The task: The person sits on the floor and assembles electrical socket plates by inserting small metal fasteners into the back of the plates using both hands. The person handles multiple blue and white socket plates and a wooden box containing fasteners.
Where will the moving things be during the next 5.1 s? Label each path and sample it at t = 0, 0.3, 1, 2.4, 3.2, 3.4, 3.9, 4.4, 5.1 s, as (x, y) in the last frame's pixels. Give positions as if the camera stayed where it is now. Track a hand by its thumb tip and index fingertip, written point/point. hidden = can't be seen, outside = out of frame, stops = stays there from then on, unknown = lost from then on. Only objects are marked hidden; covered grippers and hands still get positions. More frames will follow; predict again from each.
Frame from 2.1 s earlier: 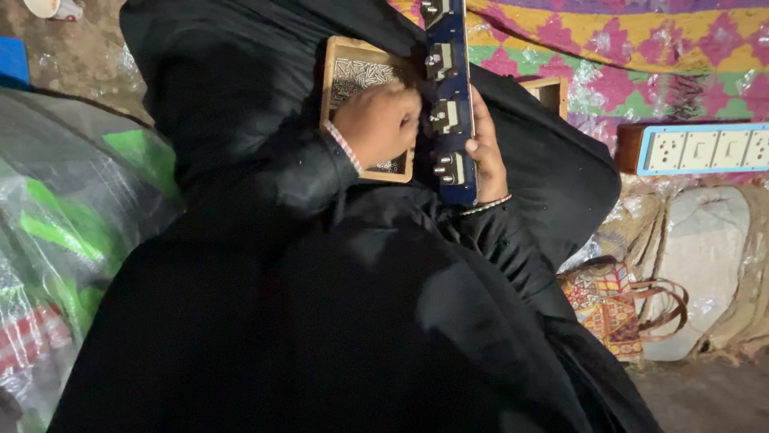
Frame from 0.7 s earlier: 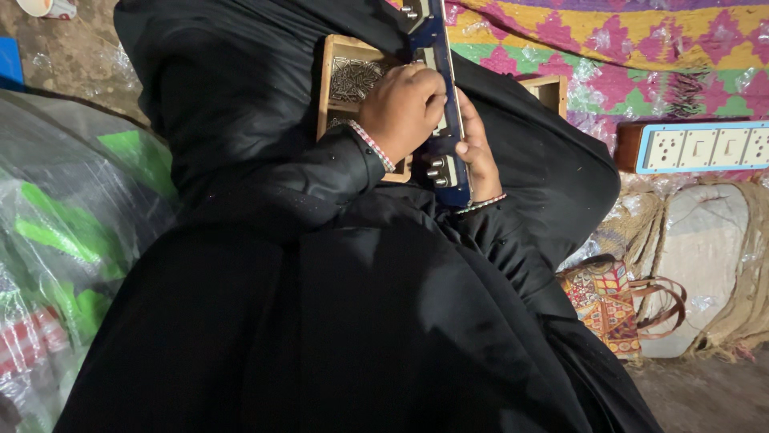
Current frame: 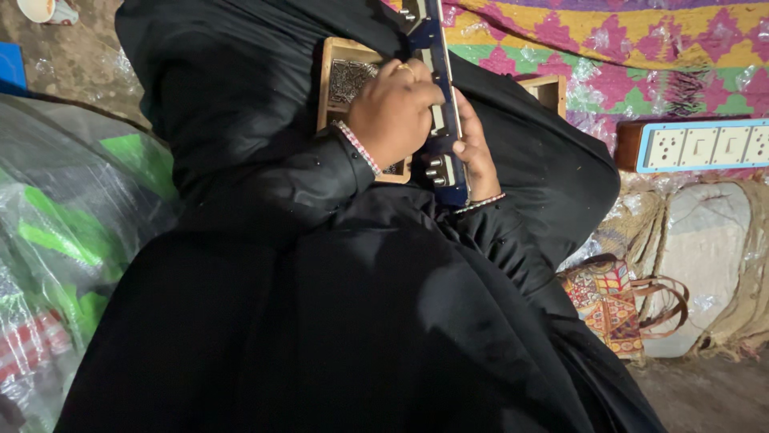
left hand: (424, 102)/(437, 100) (417, 98)/(422, 92) (367, 149)/(364, 146) (414, 101)/(408, 99) (417, 109)/(420, 108) (415, 103)/(413, 106) stops
right hand: (455, 141)/(446, 86) (458, 140)/(450, 83) (469, 133)/(458, 79) (488, 127)/(439, 104) (497, 127)/(445, 102) (493, 128)/(440, 101) stops

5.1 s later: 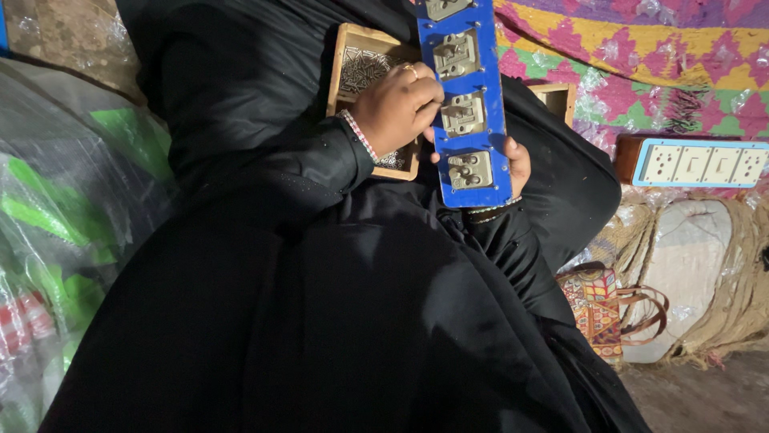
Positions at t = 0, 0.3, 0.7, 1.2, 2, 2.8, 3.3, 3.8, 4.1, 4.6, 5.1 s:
left hand: (437, 102)/(433, 100) (433, 104)/(430, 105) (428, 102)/(427, 102) (435, 98)/(431, 103) (436, 105)/(438, 105) (433, 104)/(430, 88) (435, 106)/(429, 90) (432, 106)/(429, 91) (433, 108)/(429, 91) (423, 92)/(421, 86) (399, 143)/(400, 142)
right hand: (513, 138)/(462, 106) (513, 141)/(461, 105) (508, 142)/(457, 104) (509, 141)/(456, 106) (515, 139)/(458, 108) (512, 140)/(461, 104) (512, 142)/(462, 103) (513, 142)/(462, 105) (513, 142)/(458, 106) (513, 141)/(468, 97) (493, 144)/(477, 85)

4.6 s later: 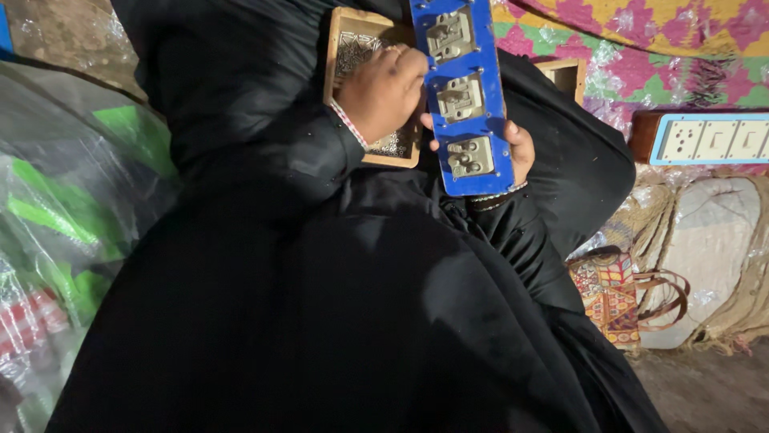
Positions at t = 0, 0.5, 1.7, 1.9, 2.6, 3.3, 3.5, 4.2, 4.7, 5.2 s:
blue socket plate with four white modules: (458, 76) (451, 82) (446, 87) (446, 89) (449, 92) (454, 85) (457, 85) (466, 77) (493, 75) (488, 82)
left hand: (418, 77)/(416, 71) (398, 132)/(399, 130) (397, 131)/(401, 128) (400, 130)/(401, 127) (410, 128)/(407, 127) (438, 131)/(433, 128) (439, 134)/(434, 128) (442, 125)/(437, 121) (459, 139)/(467, 129) (462, 138)/(463, 131)
right hand: (512, 124)/(464, 80) (491, 127)/(474, 67) (483, 133)/(454, 95) (480, 147)/(456, 106) (483, 142)/(456, 116) (502, 137)/(467, 123) (506, 138)/(469, 123) (511, 138)/(468, 116) (520, 149)/(488, 120) (513, 154)/(481, 126)

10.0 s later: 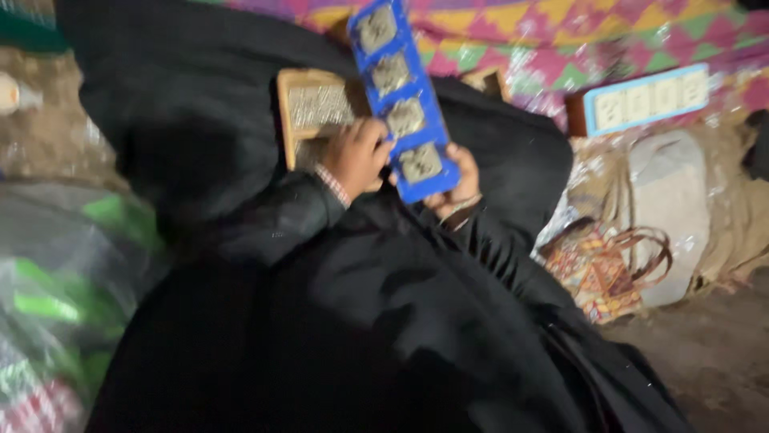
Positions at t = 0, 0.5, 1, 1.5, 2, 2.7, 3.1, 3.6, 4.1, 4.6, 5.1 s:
blue socket plate with four white modules: (400, 95) (392, 103) (390, 105) (390, 100) (372, 100) (387, 98) (384, 100) (376, 98) stops
left hand: (391, 144)/(382, 136) (387, 143)/(378, 146) (374, 152)/(381, 147) (383, 138)/(375, 138) (379, 151)/(380, 138) (307, 109)/(303, 102) (325, 124)/(322, 129) (349, 115)/(346, 107) (377, 140)/(383, 137) (387, 136)/(382, 132) (364, 143)/(372, 131)
right hand: (452, 145)/(407, 137) (444, 143)/(403, 135) (439, 143)/(400, 136) (399, 172)/(412, 137) (391, 175)/(402, 138) (398, 164)/(426, 118) (396, 167)/(418, 124) (396, 171)/(417, 130) stops

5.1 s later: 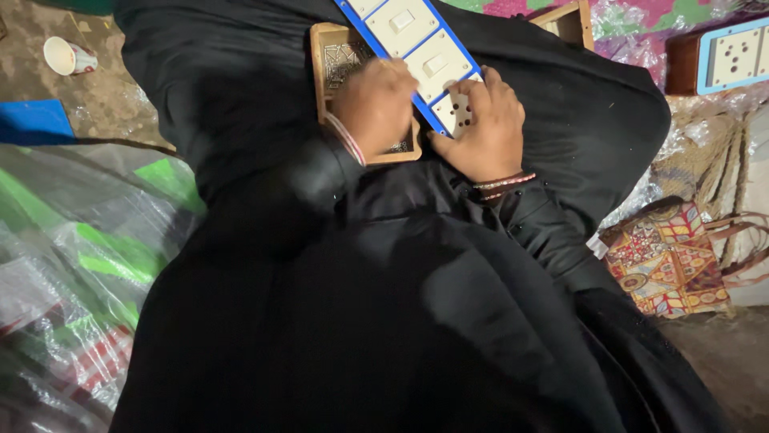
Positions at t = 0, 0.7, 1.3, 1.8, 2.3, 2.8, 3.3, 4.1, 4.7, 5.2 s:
blue socket plate with four white modules: (416, 46) (414, 49) (414, 47) (418, 48) (422, 49) (435, 52) (448, 55) (444, 44) stops
left hand: (404, 98)/(414, 84) (367, 74)/(360, 68) (431, 101)/(428, 96) (433, 127)/(443, 105) (423, 105)/(423, 107) (399, 78)/(400, 73) (398, 125)/(400, 124) (420, 97)/(415, 100) (452, 60)/(454, 62) (457, 57)/(453, 61)
right hand: (438, 133)/(461, 85) (433, 140)/(460, 86) (435, 138)/(456, 84) (438, 128)/(458, 84) (434, 136)/(443, 91) (464, 112)/(460, 72) (491, 89)/(471, 48) (491, 89)/(473, 55) stops

